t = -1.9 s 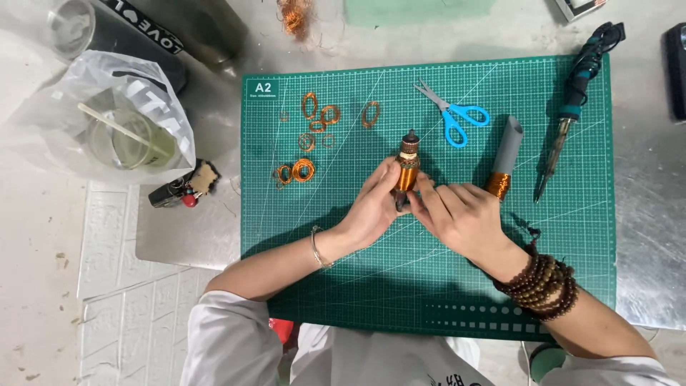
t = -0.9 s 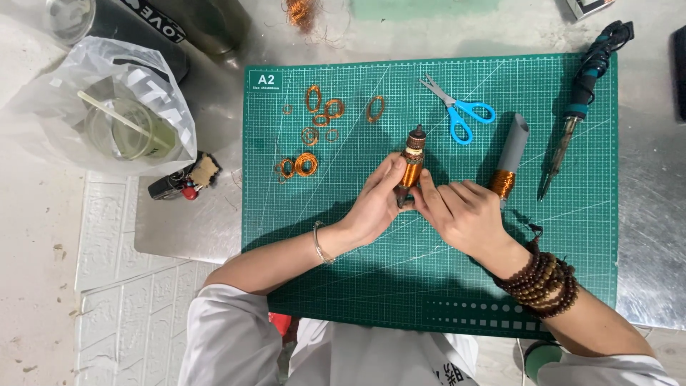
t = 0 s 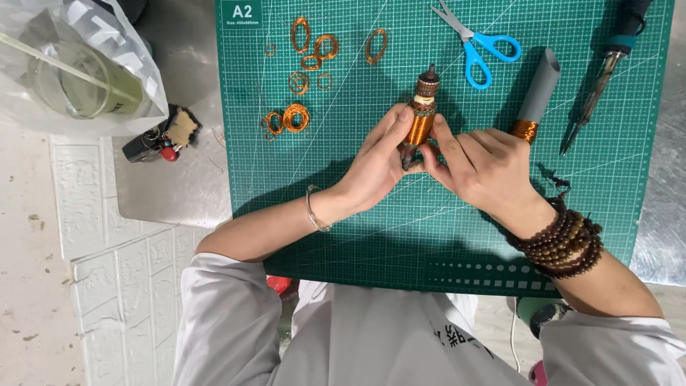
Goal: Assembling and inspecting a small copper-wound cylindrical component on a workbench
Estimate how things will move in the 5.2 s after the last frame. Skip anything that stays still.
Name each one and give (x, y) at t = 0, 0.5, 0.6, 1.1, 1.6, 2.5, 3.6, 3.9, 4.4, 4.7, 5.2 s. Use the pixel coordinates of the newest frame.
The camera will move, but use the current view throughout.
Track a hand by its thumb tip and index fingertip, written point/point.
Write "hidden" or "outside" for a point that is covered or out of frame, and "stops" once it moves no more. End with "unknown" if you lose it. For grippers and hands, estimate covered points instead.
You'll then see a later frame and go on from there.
copper-wound motor armature: (421, 118) (422, 120) (422, 119) (423, 119) (430, 125) (423, 128) (411, 155) (409, 161) (413, 174) (417, 154) (428, 154)
left hand: (404, 115)/(426, 123) (407, 117)/(428, 122) (405, 117)/(429, 121) (409, 120)/(436, 107) (415, 128)/(440, 117) (408, 139)/(436, 114) (406, 174)/(426, 133) (406, 181)/(425, 141) (409, 197)/(423, 155) (417, 174)/(424, 130) (427, 170)/(432, 132)
right hand: (430, 145)/(437, 119) (429, 148)/(437, 121) (428, 148)/(438, 121) (446, 153)/(431, 125) (452, 145)/(438, 131) (446, 156)/(435, 148) (447, 195)/(432, 175) (449, 199)/(430, 182) (459, 202)/(438, 186) (460, 181)/(450, 167) (452, 176)/(438, 178)

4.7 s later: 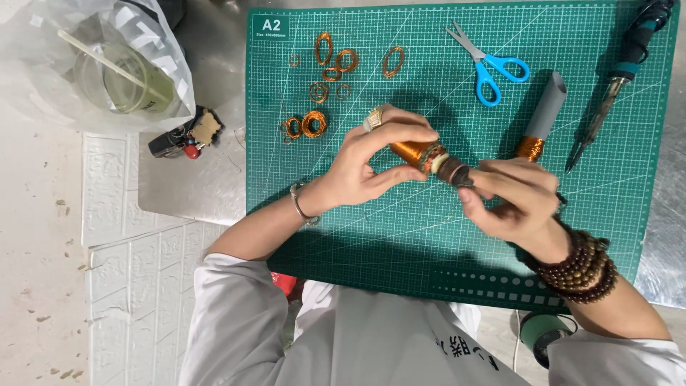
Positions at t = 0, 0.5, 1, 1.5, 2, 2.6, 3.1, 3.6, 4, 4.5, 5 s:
copper-wound motor armature: (427, 159) (436, 161) (437, 161) (441, 166) (440, 159) (437, 157) (435, 156) (436, 151) (435, 155) (434, 174) (434, 165)
left hand: (425, 177)/(434, 136) (435, 176)/(440, 140) (440, 178)/(441, 142) (446, 180)/(445, 147) (440, 169)/(442, 138) (443, 167)/(440, 137) (423, 152)/(440, 138) (442, 158)/(446, 140) (439, 167)/(442, 138) (437, 187)/(444, 159) (437, 175)/(443, 149)
right hand: (466, 187)/(457, 174) (458, 182)/(445, 182) (447, 176)/(455, 178) (458, 178)/(459, 171) (455, 171)/(460, 165) (457, 172)/(457, 160) (456, 167)/(461, 168) (448, 169)/(457, 158) (452, 168)/(451, 152) (463, 183)/(456, 170) (453, 174)/(449, 162)

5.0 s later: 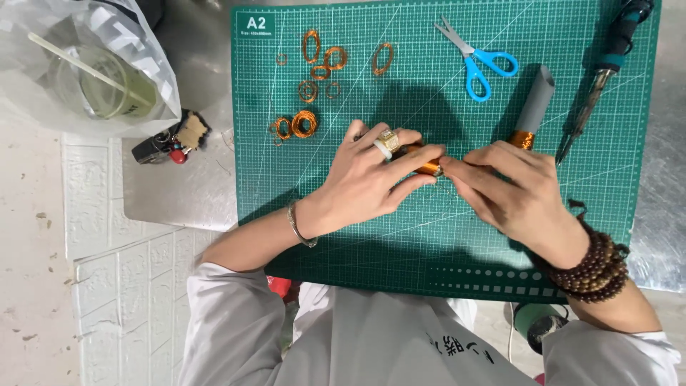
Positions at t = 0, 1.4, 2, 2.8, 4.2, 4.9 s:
copper-wound motor armature: (430, 165) (423, 156) (426, 148) (427, 136) (446, 151) (445, 153)
left hand: (433, 175)/(439, 149) (422, 171)/(426, 155) (426, 161)/(428, 136) (426, 146)/(432, 117) (437, 152)/(433, 132) (435, 153)/(433, 135)
right hand: (450, 174)/(446, 162) (438, 167)/(440, 176) (443, 155)/(443, 135) (431, 151)/(434, 119) (450, 151)/(434, 119) (461, 147)/(438, 114)

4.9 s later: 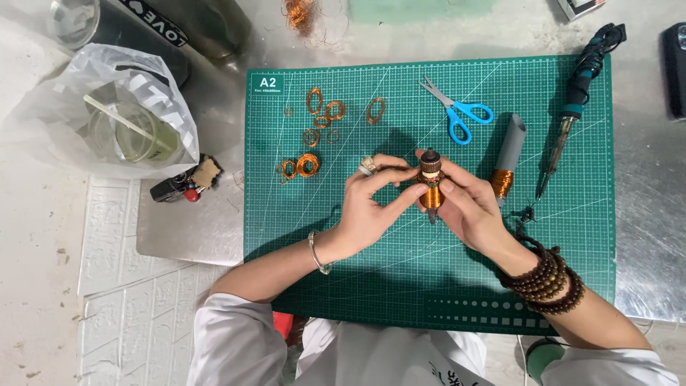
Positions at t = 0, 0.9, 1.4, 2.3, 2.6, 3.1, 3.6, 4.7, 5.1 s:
left hand: (422, 188)/(419, 173) (421, 192)/(419, 177) (421, 191)/(418, 178) (418, 187)/(426, 178) (415, 185)/(423, 180) (418, 189)/(423, 184) (418, 193)/(425, 188) (419, 191)/(423, 190) (415, 186)/(420, 186)
right hand: (444, 182)/(423, 154) (447, 189)/(427, 161) (442, 181)/(419, 170) (452, 183)/(423, 179) (450, 182)/(423, 181) (447, 189)/(420, 182) (446, 193)/(423, 178) (437, 192)/(424, 175) (439, 191)/(428, 173)

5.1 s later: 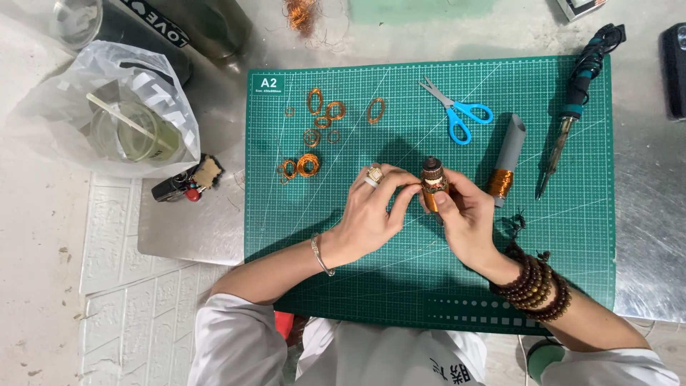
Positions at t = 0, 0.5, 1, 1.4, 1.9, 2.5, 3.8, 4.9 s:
right hand: (437, 190)/(426, 172) (436, 192)/(432, 172) (436, 193)/(433, 174) (436, 191)/(430, 172) (433, 192)/(431, 172) (433, 192)/(431, 171) (444, 180)/(421, 184) (435, 189)/(414, 183)

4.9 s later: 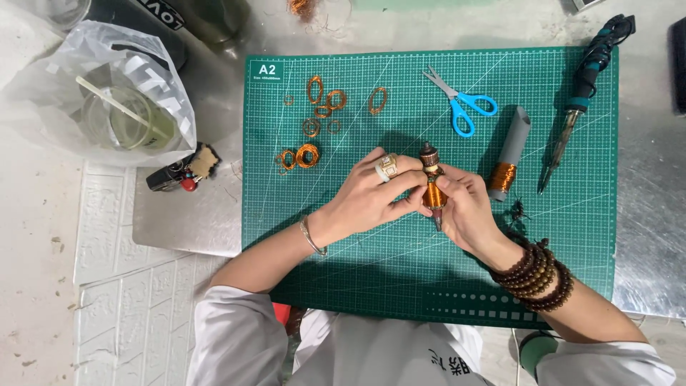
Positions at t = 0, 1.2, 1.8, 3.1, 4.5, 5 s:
right hand: (437, 181)/(415, 175) (430, 184)/(417, 174) (434, 183)/(418, 177) (441, 177)/(422, 183) (444, 169)/(429, 178) (430, 179)/(419, 180)

